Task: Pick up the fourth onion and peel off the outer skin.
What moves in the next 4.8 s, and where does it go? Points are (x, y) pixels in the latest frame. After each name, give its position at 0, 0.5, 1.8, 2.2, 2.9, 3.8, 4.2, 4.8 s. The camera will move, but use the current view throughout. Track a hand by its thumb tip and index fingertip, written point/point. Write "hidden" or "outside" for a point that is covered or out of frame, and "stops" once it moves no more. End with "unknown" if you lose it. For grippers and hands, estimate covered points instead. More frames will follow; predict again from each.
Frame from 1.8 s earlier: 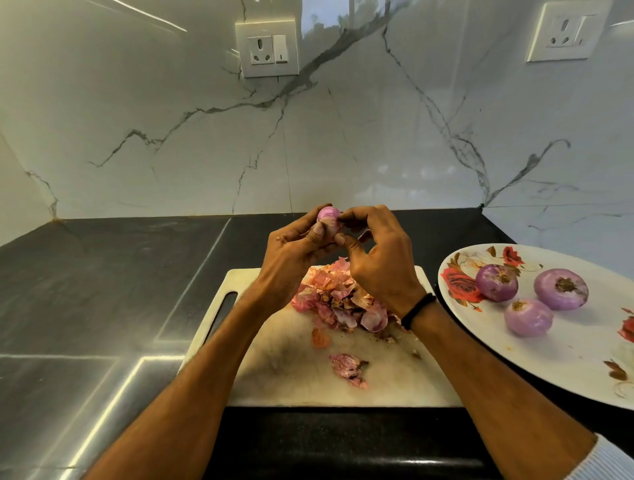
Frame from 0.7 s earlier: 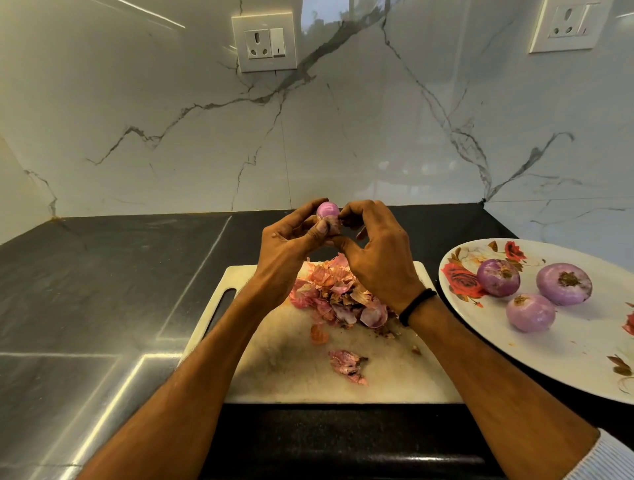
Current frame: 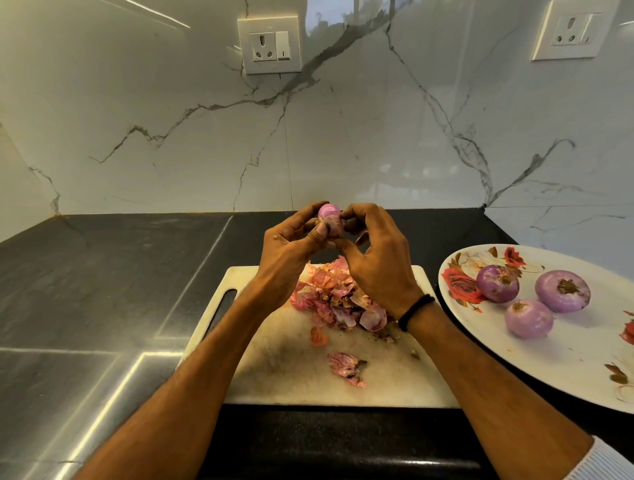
right hand: (333, 239)/(345, 215) (334, 242)/(344, 215) (335, 245)/(346, 216) (335, 243)/(343, 232) (337, 244)/(344, 235) (338, 245)/(344, 233) (340, 243)/(343, 215) (347, 231)/(346, 224)

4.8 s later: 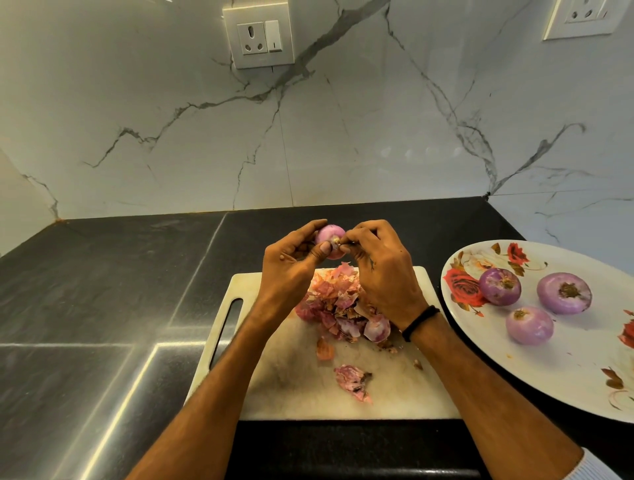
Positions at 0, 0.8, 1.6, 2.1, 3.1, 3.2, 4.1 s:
small purple onion: (332, 240) (309, 225) (330, 241) (328, 237) (322, 233) (326, 235) (328, 238)
left hand: (330, 246)/(321, 219) (293, 235)/(297, 210) (320, 243)/(326, 225) (326, 242)/(325, 224) (316, 230)/(323, 225) (317, 236)/(327, 227) (327, 238)/(328, 223)
right hand: (349, 244)/(348, 234) (353, 244)/(357, 241) (336, 255)/(346, 231) (343, 250)/(345, 240) (342, 252)/(345, 233) (342, 252)/(345, 234) (335, 257)/(344, 216)

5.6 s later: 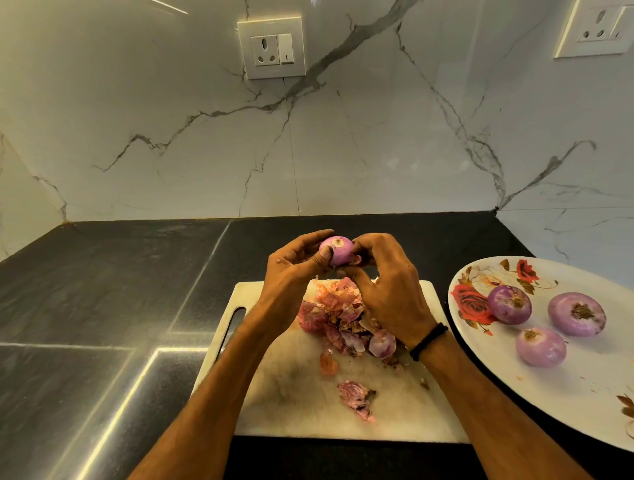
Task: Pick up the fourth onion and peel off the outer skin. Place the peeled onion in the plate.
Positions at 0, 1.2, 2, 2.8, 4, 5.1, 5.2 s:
small purple onion: (338, 250) (330, 243) (336, 258) (338, 260) (341, 257) (610, 355) (604, 358)
left hand: (326, 250)/(329, 235) (305, 232)/(331, 246) (323, 244)/(337, 270) (327, 245)/(337, 262) (325, 245)/(336, 268) (410, 303)/(405, 301) (395, 303)/(391, 299)
right hand: (346, 266)/(353, 248) (338, 266)/(356, 222) (346, 266)/(346, 252) (354, 261)/(350, 248) (340, 265)/(350, 228) (590, 352)/(622, 349) (584, 358)/(613, 350)

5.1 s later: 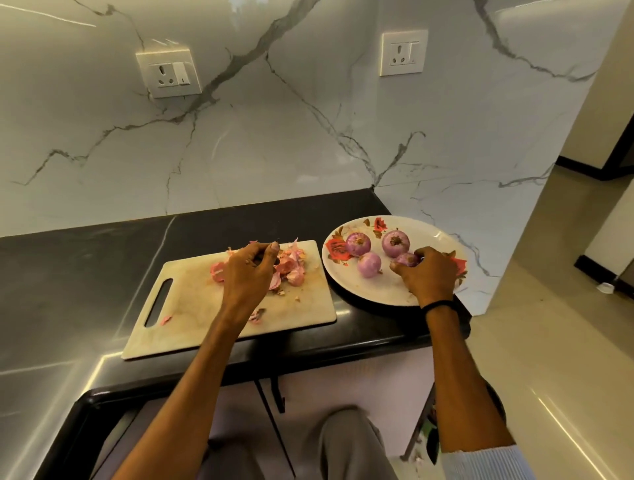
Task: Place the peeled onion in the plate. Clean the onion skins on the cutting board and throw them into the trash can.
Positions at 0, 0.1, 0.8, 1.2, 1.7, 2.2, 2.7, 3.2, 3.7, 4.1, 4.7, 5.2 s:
white plastic cutting board: (236, 294) (236, 294) (236, 294) (237, 295) (227, 279) (227, 236) (233, 228) (229, 226) (224, 220) (222, 217) (216, 218) (211, 205)
pile of onion skins: (275, 266) (275, 266) (275, 266) (275, 266) (250, 254) (246, 214) (250, 213) (252, 221) (247, 279) (242, 288) stops
left hand: (273, 244)/(275, 246) (263, 245)/(265, 246) (196, 277)/(194, 275) (162, 299)/(144, 308) (138, 290)/(142, 294) (142, 253)/(152, 251) (151, 238)/(157, 232) (140, 236)/(145, 229) (132, 236)/(137, 229) (128, 233)/(134, 228) (122, 235)/(129, 230) (115, 223)/(122, 218)
right hand: (390, 261)/(411, 258) (388, 265)/(407, 259) (354, 262)/(353, 254) (309, 293)/(317, 284) (303, 263)/(317, 265) (302, 224)/(305, 227) (301, 225)/(303, 224) (301, 226)/(307, 223) (298, 223)/(304, 219) (298, 219)/(305, 214) (295, 215)/(300, 210) (292, 208)/(296, 202)

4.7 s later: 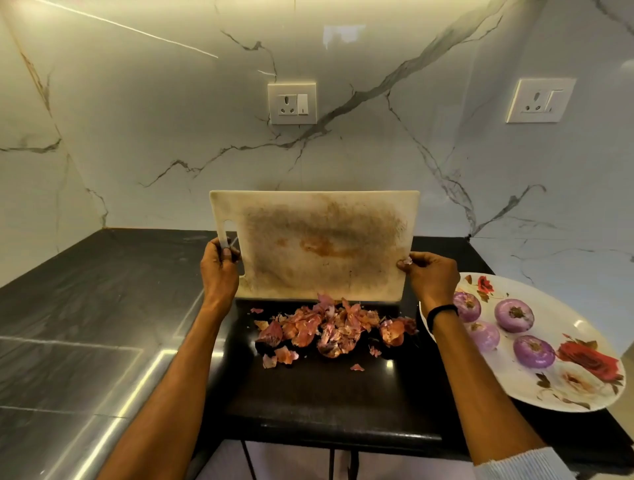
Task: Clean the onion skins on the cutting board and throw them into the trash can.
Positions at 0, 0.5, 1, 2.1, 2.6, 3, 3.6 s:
white plastic cutting board: (315, 246) (314, 234) (323, 203) (317, 253) stops
pile of onion skins: (330, 330) (330, 330) (330, 330) (330, 330) (330, 330) (321, 326) (313, 320)
left hand: (226, 248)/(232, 245) (223, 237)/(229, 233) (241, 205)/(246, 200) (257, 253)/(250, 251) (252, 266)/(259, 292) (296, 278)/(309, 310) (293, 291)/(314, 289)
right hand: (399, 259)/(404, 254) (397, 251)/(401, 245) (393, 218)/(399, 215) (378, 252)/(386, 249) (383, 271)/(384, 293) (341, 279)/(337, 296) (314, 296)/(303, 301)

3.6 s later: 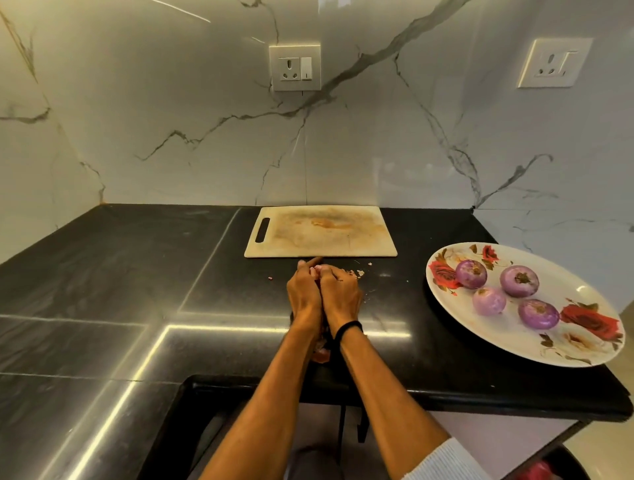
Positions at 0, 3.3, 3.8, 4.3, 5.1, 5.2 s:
pile of onion skins: (322, 292) outside outside outside hidden hidden
small onion skin scraps: hidden hidden (333, 292) (333, 292) (316, 305) (319, 309)
left hand: (303, 263)/(323, 261) (572, 426)/(577, 433) outside (291, 309)/(297, 292) (290, 240)/(302, 255) (311, 247)/(323, 262)
right hand: (323, 268)/(313, 273) outside/(626, 473) outside (391, 310)/(392, 300) (313, 287)/(311, 302) (324, 282)/(315, 298)

